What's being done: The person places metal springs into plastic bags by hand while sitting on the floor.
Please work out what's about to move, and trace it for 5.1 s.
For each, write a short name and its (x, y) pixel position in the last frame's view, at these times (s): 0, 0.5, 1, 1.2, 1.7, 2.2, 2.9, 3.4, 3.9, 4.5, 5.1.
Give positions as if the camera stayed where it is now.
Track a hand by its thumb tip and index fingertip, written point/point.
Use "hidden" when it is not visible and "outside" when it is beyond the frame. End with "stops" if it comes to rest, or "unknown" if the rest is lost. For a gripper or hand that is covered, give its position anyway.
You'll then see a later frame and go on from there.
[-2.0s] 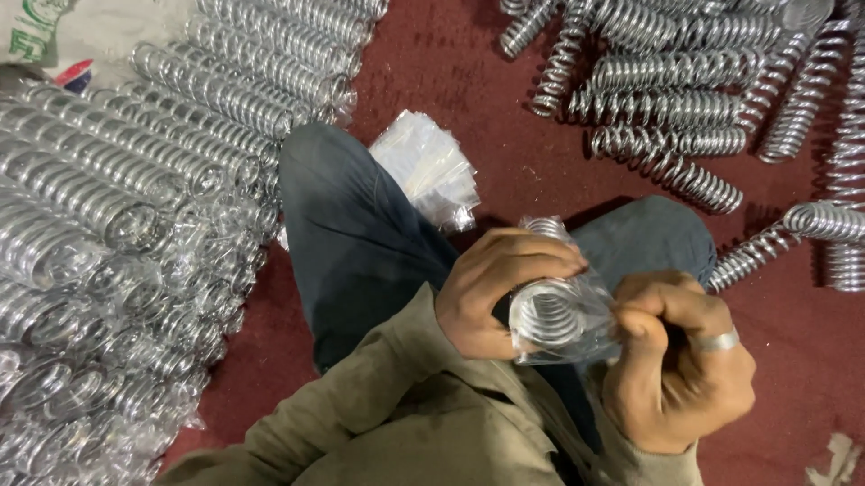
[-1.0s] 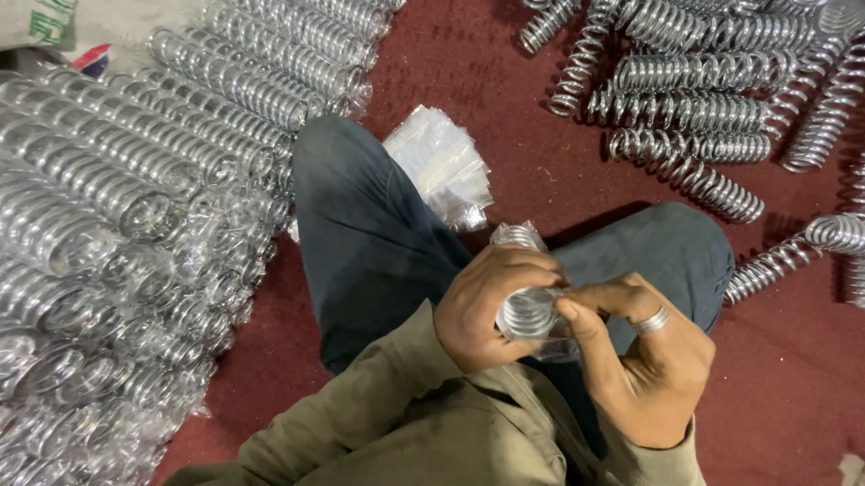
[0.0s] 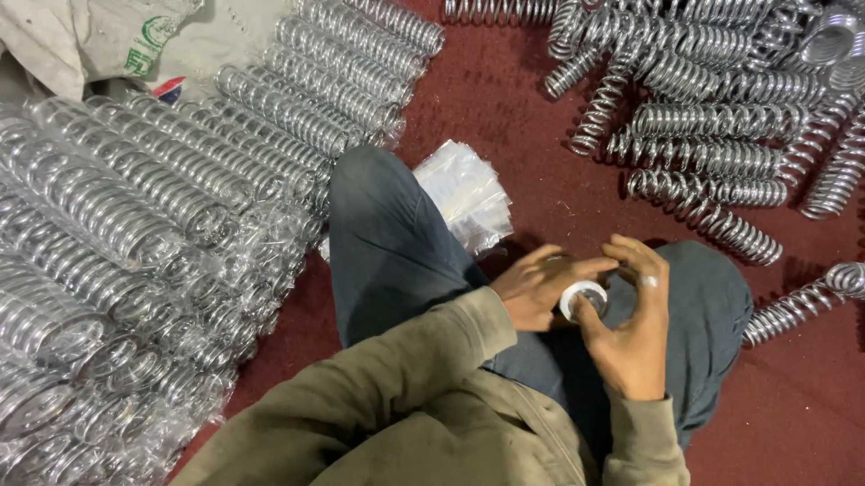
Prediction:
metal spring in clear plastic bag: (574, 290) (301, 66) (281, 102) stops
metal coil spring: (791, 311) (791, 311) (788, 299) (820, 281) (567, 217) (574, 224) (562, 238) (551, 250) stops
clear plastic bag: hidden hidden hidden hidden hidden (485, 141) (446, 345) (487, 357) (494, 405) (524, 408) (578, 397)
left hand: (588, 314)/(608, 265) (365, 113)/(372, 85) (387, 135)/(385, 121) (401, 149)/(397, 155) (424, 136)/(423, 137) (450, 154)/(461, 146) (425, 356)/(437, 339) (471, 374)/(481, 350) (469, 352)/(511, 357) (497, 387)/(543, 360) (599, 362)/(602, 356)
right hand: (589, 300)/(618, 255) (714, 355)/(740, 354) (748, 300)/(776, 320) (809, 312)/(794, 283) (529, 234)/(551, 206) (540, 238)/(582, 201) (558, 324)/(577, 271) (529, 347)/(534, 311) (532, 358)/(543, 358) (570, 348)/(564, 355) (625, 357)/(621, 363)

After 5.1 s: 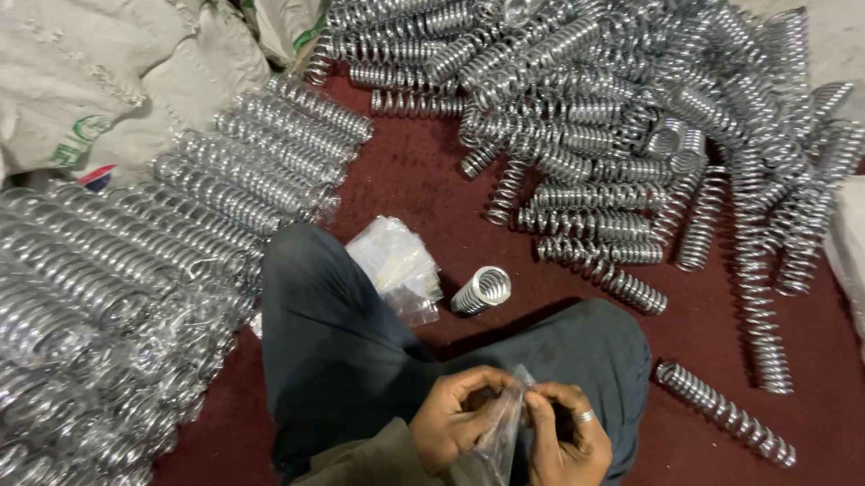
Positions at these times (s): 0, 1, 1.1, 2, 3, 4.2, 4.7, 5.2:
metal coil spring: (481, 292) (481, 292) (481, 292) (478, 289) (482, 279) (446, 271) (273, 156) (276, 144)
metal coil spring: (600, 251) (600, 251) (600, 251) (600, 251) (600, 251) (600, 251) (600, 251) (592, 236)
clear plastic bag: (497, 432) (431, 411) (430, 403) (483, 305) (482, 270) (446, 271) (273, 156) (276, 144)
left hand: (512, 398)/(516, 392) (441, 336)/(446, 377) (449, 322)/(454, 347) (468, 264)/(475, 267) (477, 319)/(460, 287) (469, 277)/(452, 244) (329, 183)/(311, 152) (371, 209)/(362, 212)
right hand: (532, 391)/(530, 396) (480, 379)/(477, 375) (477, 362)/(473, 371) (507, 283)/(510, 279) (485, 323)/(485, 298) (533, 359)/(541, 344) (561, 309)/(580, 303) (540, 240)/(603, 244)

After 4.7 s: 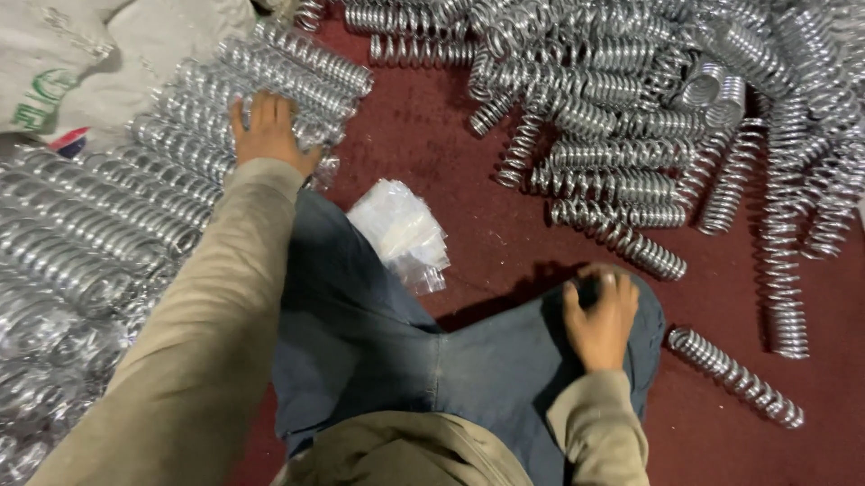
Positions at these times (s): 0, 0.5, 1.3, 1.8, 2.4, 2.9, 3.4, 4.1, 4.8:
metal coil spring: (618, 215) (606, 208) (534, 255) (496, 254) (498, 256) (498, 256) (498, 256) (511, 237) (504, 232)
clear plastic bag: hidden hidden hidden (434, 233) (436, 376) (485, 398) (460, 386) (531, 247) (503, 232)
left hand: (318, 151)/(295, 117) (363, 180)/(353, 183) (384, 202)/(369, 191) (417, 202)/(428, 193) (392, 325)/(456, 294) (455, 357)/(491, 378) (459, 306)/(471, 344) (491, 218)/(495, 226) (472, 241)/(464, 233)
right hand: (568, 287)/(589, 280) (547, 211)/(616, 215) (574, 253)/(561, 251) (504, 262)/(536, 226) (496, 319)/(487, 322) (533, 333)/(530, 343) (504, 344)/(504, 355) (534, 227)/(520, 234) (506, 243)/(508, 237)

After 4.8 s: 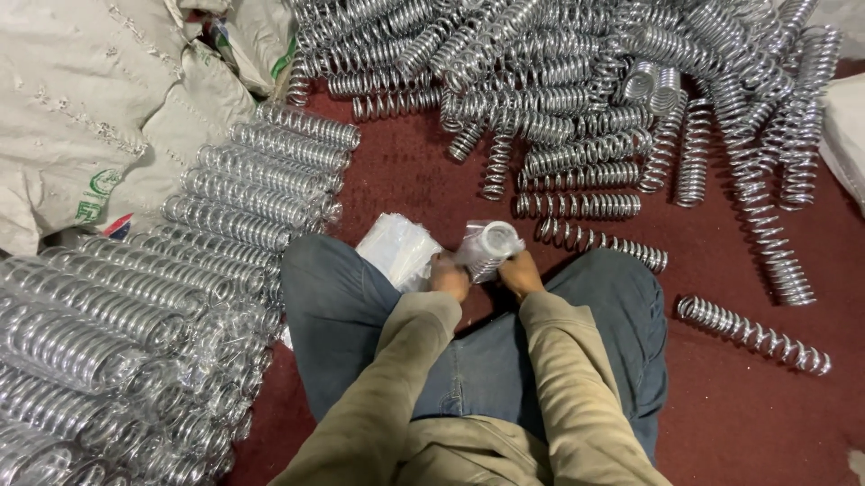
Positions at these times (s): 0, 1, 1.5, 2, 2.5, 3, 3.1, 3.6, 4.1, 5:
metal coil spring: (489, 248) (489, 264) (478, 264) (485, 312) (368, 158) (278, 151) (272, 159) stops
metal coil spring: (603, 244) (603, 244) (603, 244) (603, 244) (603, 244) (605, 251) (593, 235) (500, 263) (496, 266) (484, 274)
clear plastic bag: (487, 247) (494, 254) (478, 263) (479, 311) (366, 159) (278, 150) (272, 159) stops
clear plastic bag: hidden hidden hidden hidden hidden hidden hidden hidden (446, 299) (439, 385)
left hand: (463, 264)/(455, 258) (459, 290)/(451, 261) (491, 293)/(463, 266) (519, 315)/(519, 319) (406, 204)/(404, 172) (351, 192)/(333, 158) (378, 217)/(367, 193) (365, 223)/(362, 223) (438, 286)/(442, 258) (467, 345)/(490, 333)
right hand: (491, 257)/(494, 252) (542, 255)/(529, 244) (475, 321)/(491, 272) (504, 327)/(514, 303) (551, 292)/(566, 265) (557, 254)/(573, 227) (553, 242)/(569, 219) (479, 264)/(504, 247) (456, 288)/(461, 263) (513, 336)/(520, 342)

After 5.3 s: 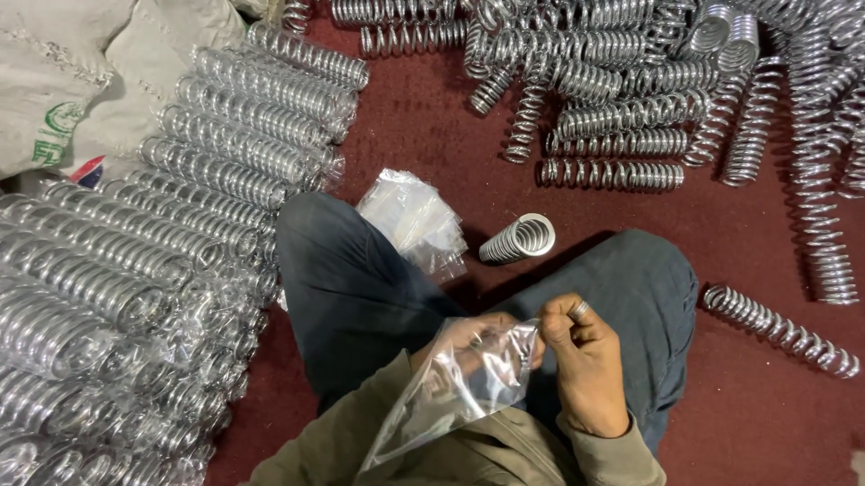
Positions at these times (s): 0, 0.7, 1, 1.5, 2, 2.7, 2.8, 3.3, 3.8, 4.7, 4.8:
metal coil spring: (518, 240) (518, 240) (514, 234) (514, 238) (494, 224) (526, 290) (513, 275) (297, 22) (303, 51) stops
metal coil spring: (612, 174) (612, 174) (612, 174) (612, 174) (612, 174) (612, 174) (612, 174) (612, 174) (605, 157) (512, 219) (510, 220)
clear plastic bag: (459, 385) (522, 268) (518, 240) (508, 228) (494, 221) (526, 290) (513, 275) (297, 22) (303, 51) stops
left hand: (508, 336)/(523, 346) (503, 216)/(505, 231) (484, 218)/(488, 225) (485, 257)/(484, 223) (503, 283)/(474, 227) (556, 310)/(554, 284) (539, 297)/(527, 263) (358, 74)/(344, 23) (389, 156)/(378, 143) (407, 144)/(393, 149) (376, 149)/(369, 151)
right hand: (546, 311)/(542, 329) (557, 228)/(549, 231) (515, 225)/(522, 224) (521, 247)/(525, 227) (506, 281)/(507, 233) (556, 297)/(536, 227) (542, 286)/(544, 219) (559, 296)/(561, 273) (549, 179)/(591, 159) (518, 208)/(541, 182) (494, 225)/(525, 188)

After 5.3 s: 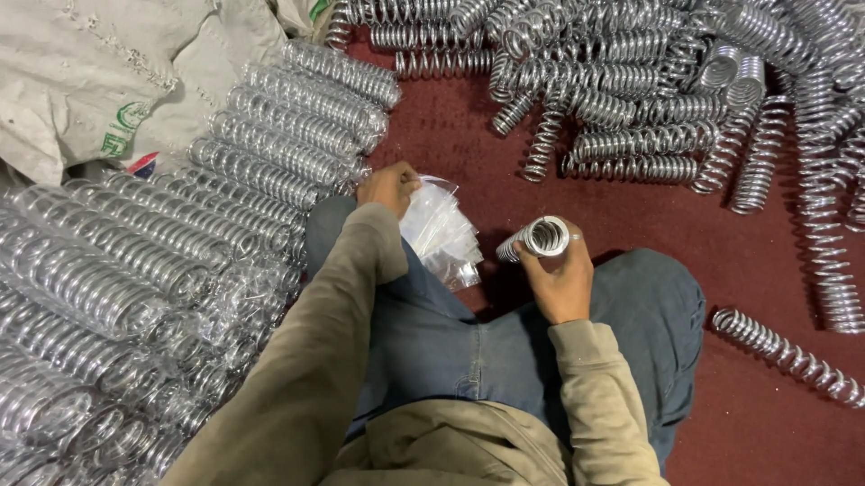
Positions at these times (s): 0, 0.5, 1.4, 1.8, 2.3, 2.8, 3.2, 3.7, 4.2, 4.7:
metal coil spring: (535, 242) (536, 246) (536, 246) (536, 246) (531, 238) (520, 246) (525, 252) (507, 232) (514, 304) (369, 55)
clear plastic bag: (430, 203) (495, 303) (504, 365) (534, 269) (549, 253) (512, 247) (521, 253) (507, 231) (515, 306) (367, 56)
left hand: (417, 186)/(417, 182) (485, 285)/(522, 267) (505, 280)/(510, 317) (524, 220)/(527, 227) (512, 217)/(519, 218) (481, 254)/(486, 238) (501, 271)/(496, 230) (510, 292)/(487, 241) (550, 319)/(553, 300) (392, 105)/(406, 75)
right hand: (515, 247)/(553, 219) (518, 306)/(532, 287) (547, 311)/(543, 323) (565, 221)/(558, 228) (555, 218)/(544, 225) (528, 240)/(525, 240) (513, 260)/(522, 240) (516, 284)/(513, 249) (551, 308)/(559, 269) (607, 354)/(614, 342)

